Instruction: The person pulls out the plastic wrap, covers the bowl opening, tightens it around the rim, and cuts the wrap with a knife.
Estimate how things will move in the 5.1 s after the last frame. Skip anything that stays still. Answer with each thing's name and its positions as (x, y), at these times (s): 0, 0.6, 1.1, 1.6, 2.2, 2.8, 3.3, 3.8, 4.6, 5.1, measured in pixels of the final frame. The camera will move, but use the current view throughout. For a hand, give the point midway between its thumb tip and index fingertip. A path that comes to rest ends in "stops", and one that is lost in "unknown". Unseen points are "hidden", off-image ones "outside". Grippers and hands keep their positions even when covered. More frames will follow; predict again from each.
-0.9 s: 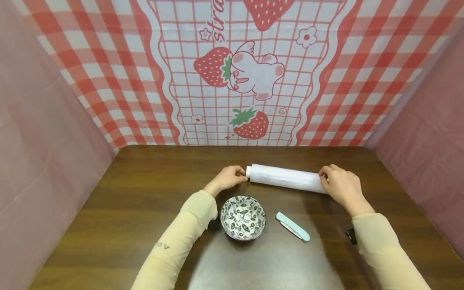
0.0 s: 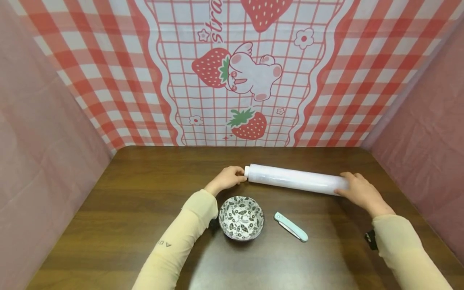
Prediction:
roll of plastic wrap: (298, 180) (297, 181) (284, 182) (269, 182) (251, 185) (238, 188) (237, 188) (237, 188) (238, 190) (237, 193)
left hand: (251, 177) (248, 177) (237, 178) (223, 179) (205, 186) (191, 190) (191, 190) (190, 190) (212, 184) (224, 187)
right hand: (340, 182) (338, 182) (328, 180) (314, 179) (299, 179) (288, 181) (287, 181) (288, 181) (287, 176) (285, 172)

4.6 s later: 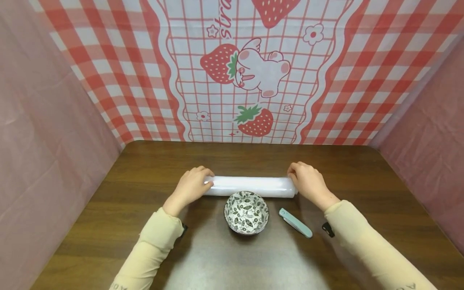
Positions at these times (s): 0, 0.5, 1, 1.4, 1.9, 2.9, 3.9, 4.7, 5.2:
left hand: (219, 180) (230, 183) (246, 181) (253, 181) (249, 178) (250, 175) (239, 176) (241, 174) (231, 185)
right hand: (293, 173) (292, 169) (291, 166) (293, 165) (292, 166) (285, 171) stops

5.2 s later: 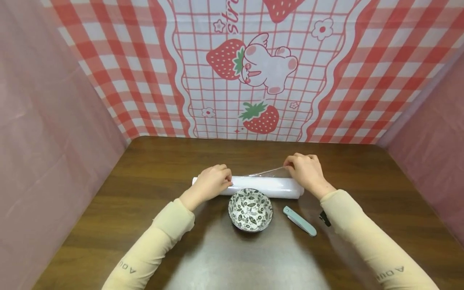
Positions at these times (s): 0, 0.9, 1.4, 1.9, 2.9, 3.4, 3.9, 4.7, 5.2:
left hand: (236, 182) (235, 178) (236, 174) (237, 177) (235, 168) (225, 180) (223, 176) (225, 170) (217, 170)

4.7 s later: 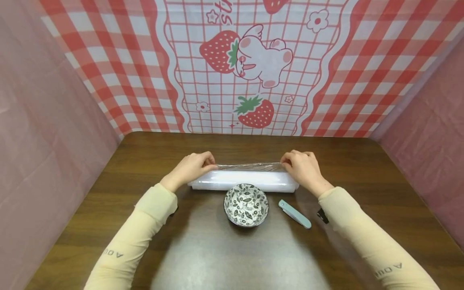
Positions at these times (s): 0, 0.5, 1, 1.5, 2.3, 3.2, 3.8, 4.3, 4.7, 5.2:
left hand: (220, 165) (213, 166) (214, 159) (212, 150) (211, 132) (210, 116) (208, 118) (204, 132) (203, 153) (201, 175)
right hand: (286, 163) (285, 161) (285, 157) (285, 147) (290, 131) (297, 116) (299, 116) (304, 128) (308, 147) (312, 174)

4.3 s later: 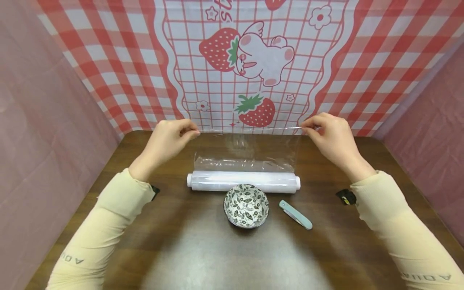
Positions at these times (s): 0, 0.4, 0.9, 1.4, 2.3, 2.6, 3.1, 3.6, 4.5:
left hand: (204, 132) (202, 154) (200, 176) (199, 198) (199, 226) (201, 230) (204, 230) (207, 220) (223, 205)
right hand: (305, 128) (309, 147) (313, 175) (311, 204) (302, 234) (300, 236) (296, 235) (292, 225) (281, 210)

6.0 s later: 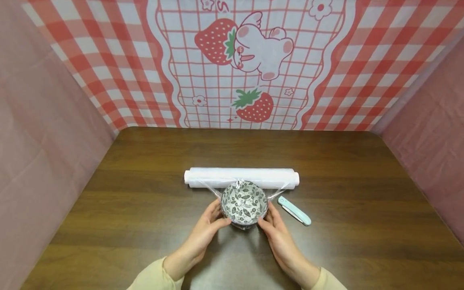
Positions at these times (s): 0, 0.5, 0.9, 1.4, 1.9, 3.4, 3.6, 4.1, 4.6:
left hand: (230, 206) (232, 210) (231, 208) (229, 211) (230, 217) (224, 208) (227, 203) (239, 195) (254, 195)
right hand: (267, 207) (261, 211) (262, 211) (264, 212) (263, 217) (282, 213) (288, 209) (293, 208) (296, 208)

